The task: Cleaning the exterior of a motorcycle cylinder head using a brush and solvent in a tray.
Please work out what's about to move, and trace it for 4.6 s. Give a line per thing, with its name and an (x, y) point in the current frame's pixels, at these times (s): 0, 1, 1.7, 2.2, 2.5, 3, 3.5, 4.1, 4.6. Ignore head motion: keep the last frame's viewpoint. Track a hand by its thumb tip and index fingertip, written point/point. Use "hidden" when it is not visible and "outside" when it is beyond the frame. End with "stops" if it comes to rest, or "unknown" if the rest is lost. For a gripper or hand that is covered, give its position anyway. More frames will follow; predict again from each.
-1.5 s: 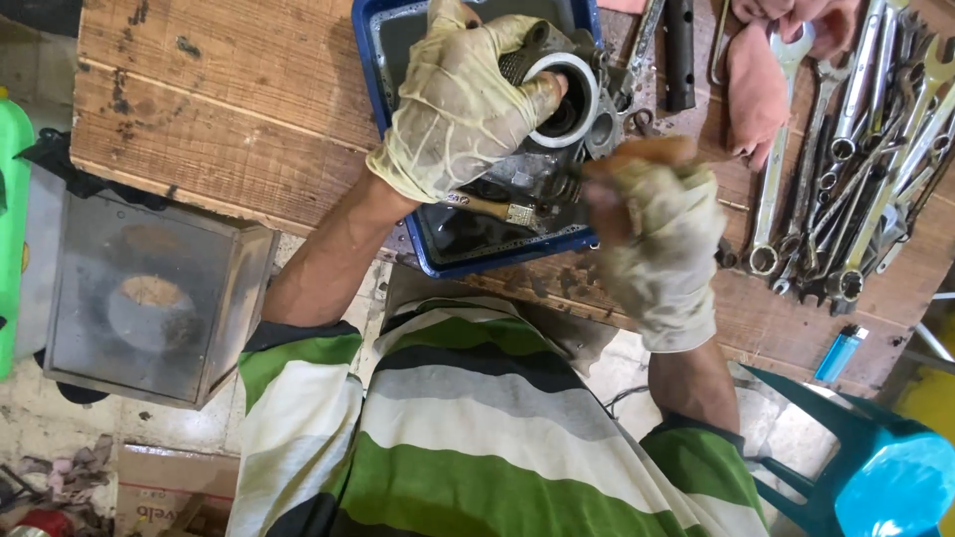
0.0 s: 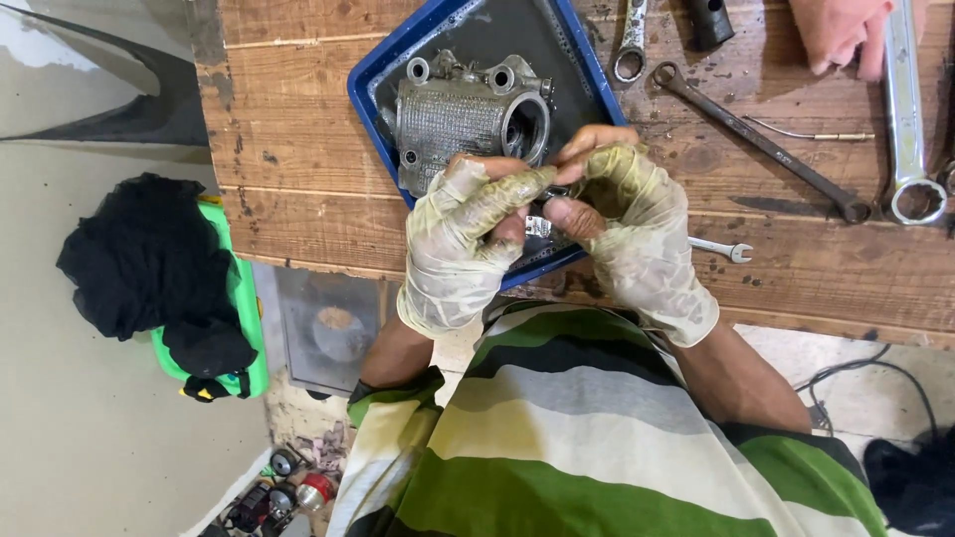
dark piece of sandpaper: (551, 195) (513, 213) (504, 224) (508, 229) (496, 224) (521, 189) (535, 170) (526, 177) (528, 181)
left hand: (524, 211)/(536, 182) (498, 204)/(487, 170) (496, 237)/(480, 173) (490, 228)/(484, 197) (487, 226)/(479, 186) (480, 221)/(453, 97) (493, 172)/(446, 87) (469, 121)/(395, 65) (503, 144)/(441, 90)
right hand: (549, 196)/(564, 171) (536, 217)/(527, 190) (519, 227)/(512, 211) (531, 213)/(529, 227) (473, 299)/(513, 213) (527, 195)/(534, 182) (531, 199)/(532, 158) (527, 201)/(527, 163) (558, 185)/(542, 159)

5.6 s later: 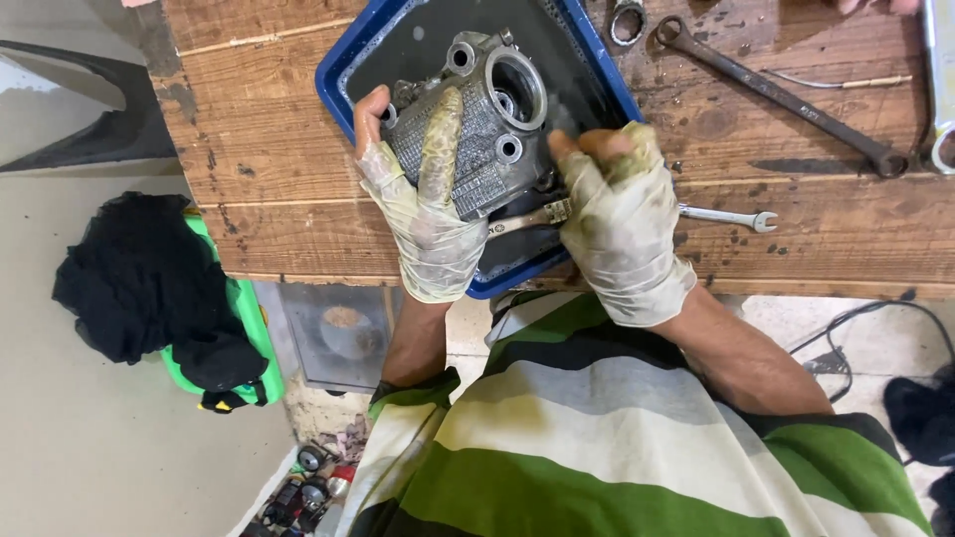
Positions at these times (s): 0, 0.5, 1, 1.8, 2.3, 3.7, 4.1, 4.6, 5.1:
grey metal cylinder head: (467, 127) (471, 121) (474, 122) (475, 129) (475, 131) (478, 132) (475, 121) (481, 132) (485, 137)
dark piece of sandpaper: (555, 158) (544, 157) (555, 116) (556, 145) (521, 190) (525, 189) (509, 175) (530, 189) (588, 125)
left hand: (486, 128)/(443, 97) (485, 134)/(450, 96) (493, 136)/(450, 96) (482, 144)/(457, 102) (493, 143)/(450, 107) (493, 145)/(457, 105) (476, 140)/(455, 99) (487, 166)/(462, 107) (498, 146)/(468, 113)
right hand: (600, 201)/(544, 146) (574, 177)/(555, 132) (577, 162)/(570, 107) (586, 161)/(566, 137) (576, 224)/(525, 171) (593, 221)/(546, 161) (579, 208)/(526, 175) (596, 218)/(545, 168) (629, 138)/(609, 99)

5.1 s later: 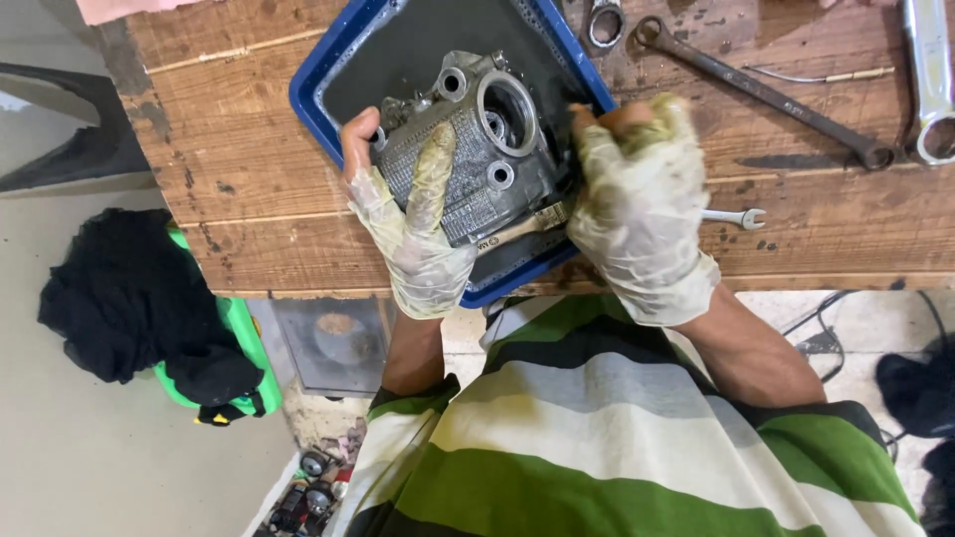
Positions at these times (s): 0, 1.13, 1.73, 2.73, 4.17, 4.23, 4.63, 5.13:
grey metal cylinder head: (463, 149) (447, 152) (447, 151) (436, 162) stops
dark piece of sandpaper: (569, 131) (573, 136) (488, 222) (526, 191) (457, 167) (462, 189) (465, 196) (477, 142)
left hand: (477, 157)/(443, 128) (431, 132)/(362, 80) (471, 248)/(431, 114) (462, 243)/(348, 109) (479, 227)/(428, 120) (479, 231)/(430, 120) (484, 217)/(423, 119) (486, 215)/(413, 117)
right hand: (610, 143)/(589, 105) (564, 187)/(551, 162) (528, 225)/(494, 199) (553, 222)/(531, 179) (484, 125)/(505, 142) (488, 140)/(512, 158) (488, 156)/(510, 170) (454, 131)/(495, 129)

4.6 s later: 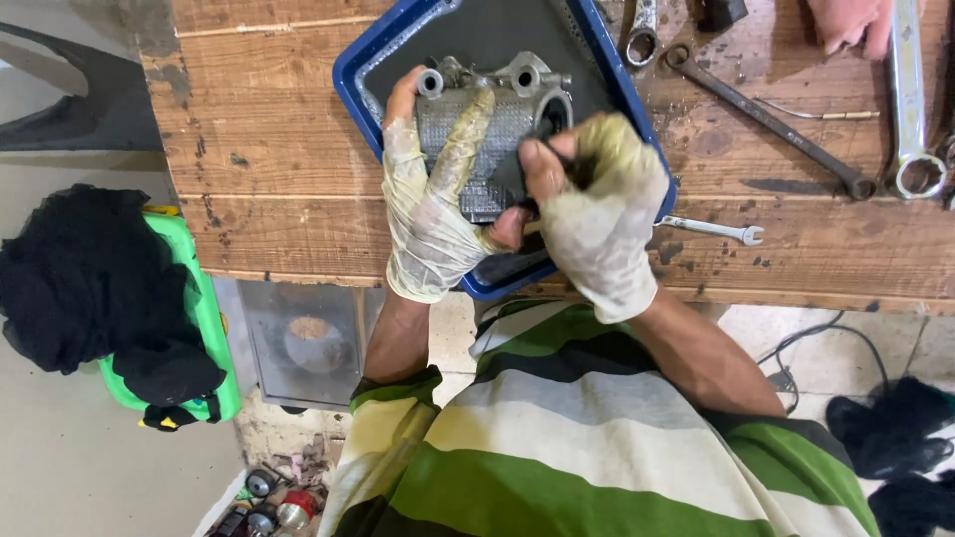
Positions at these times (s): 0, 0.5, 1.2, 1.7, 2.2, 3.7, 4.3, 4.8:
dark piece of sandpaper: (512, 172) (536, 117) (581, 153) (567, 203) (512, 224) (552, 196) (564, 177) (564, 210)
left hand: (525, 196)/(479, 96) (527, 194)/(472, 92) (509, 189)/(479, 91) (503, 189)/(477, 95) (480, 185)/(476, 95) (466, 183)/(487, 99) (469, 183)/(490, 101) (466, 156)/(487, 79)
right hand: (540, 135)/(558, 151) (522, 100)/(551, 110) (574, 144)/(599, 167) (575, 183)/(596, 160) (515, 194)/(536, 196) (532, 191)/(575, 204) (585, 171)/(582, 177) (554, 193)/(593, 197)

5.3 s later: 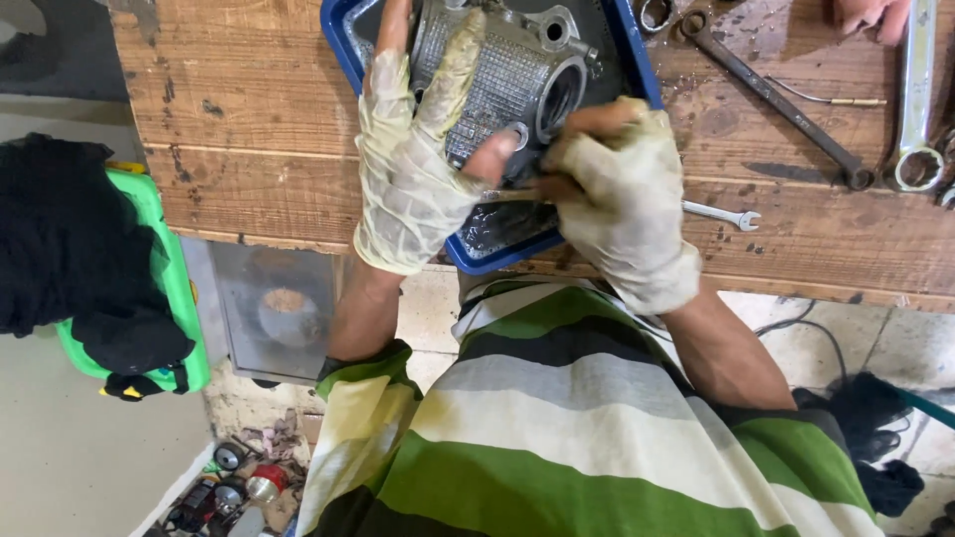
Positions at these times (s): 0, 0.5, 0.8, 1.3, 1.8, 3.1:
dark piece of sandpaper: (534, 172) (541, 162) (541, 162) (533, 160) (551, 118) (602, 77)
left hand: (513, 131)/(467, 29) (521, 150)/(470, 34) (516, 147)/(474, 35) (525, 207)/(489, 16) (532, 185)/(443, 16) (530, 199)/(475, 27)
right hand: (560, 165)/(563, 176) (553, 147)/(564, 151) (564, 156)/(572, 158) (543, 129)/(555, 124) (540, 96)/(584, 93) (594, 22)/outside

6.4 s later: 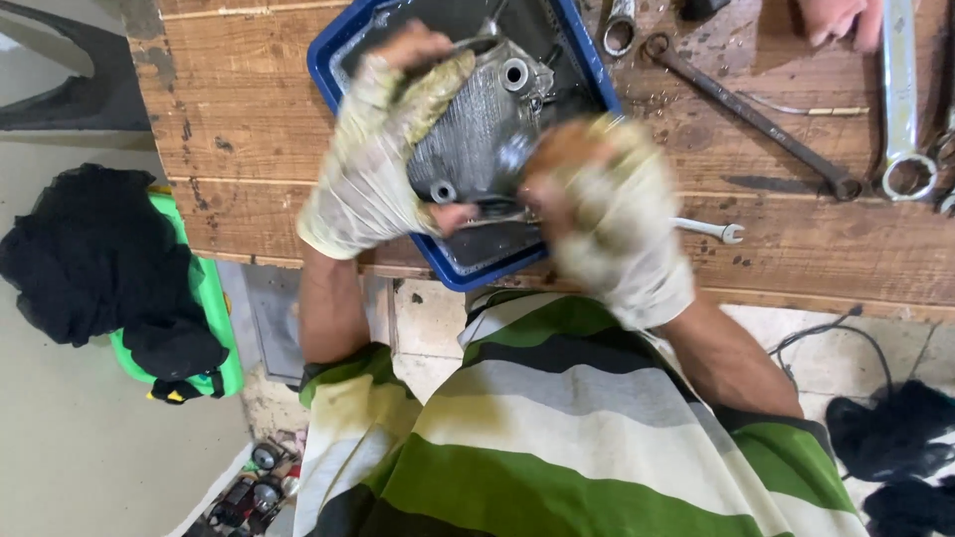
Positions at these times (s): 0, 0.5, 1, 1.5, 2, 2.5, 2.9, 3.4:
grey metal cylinder head: (477, 127) (452, 122) (448, 112) (432, 94) (442, 107) stops
dark piece of sandpaper: (516, 161) (549, 168) (548, 166) (549, 154) (551, 140) (552, 125) (496, 124) (491, 139)
left hand: (472, 218)/(453, 62) (423, 199)/(406, 50) (404, 146)/(402, 66) (443, 146)/(357, 45) (436, 167)/(356, 42) (449, 145)/(358, 49) (456, 141)/(361, 52) (451, 142)/(362, 60)
right hand: (592, 167)/(616, 193) (585, 170)/(592, 152) (595, 180)/(577, 159) (477, 116)/(440, 86) (497, 61)/(463, 24) (565, 98)/(564, 80) (522, 114)/(520, 117) (555, 155)/(498, 119)

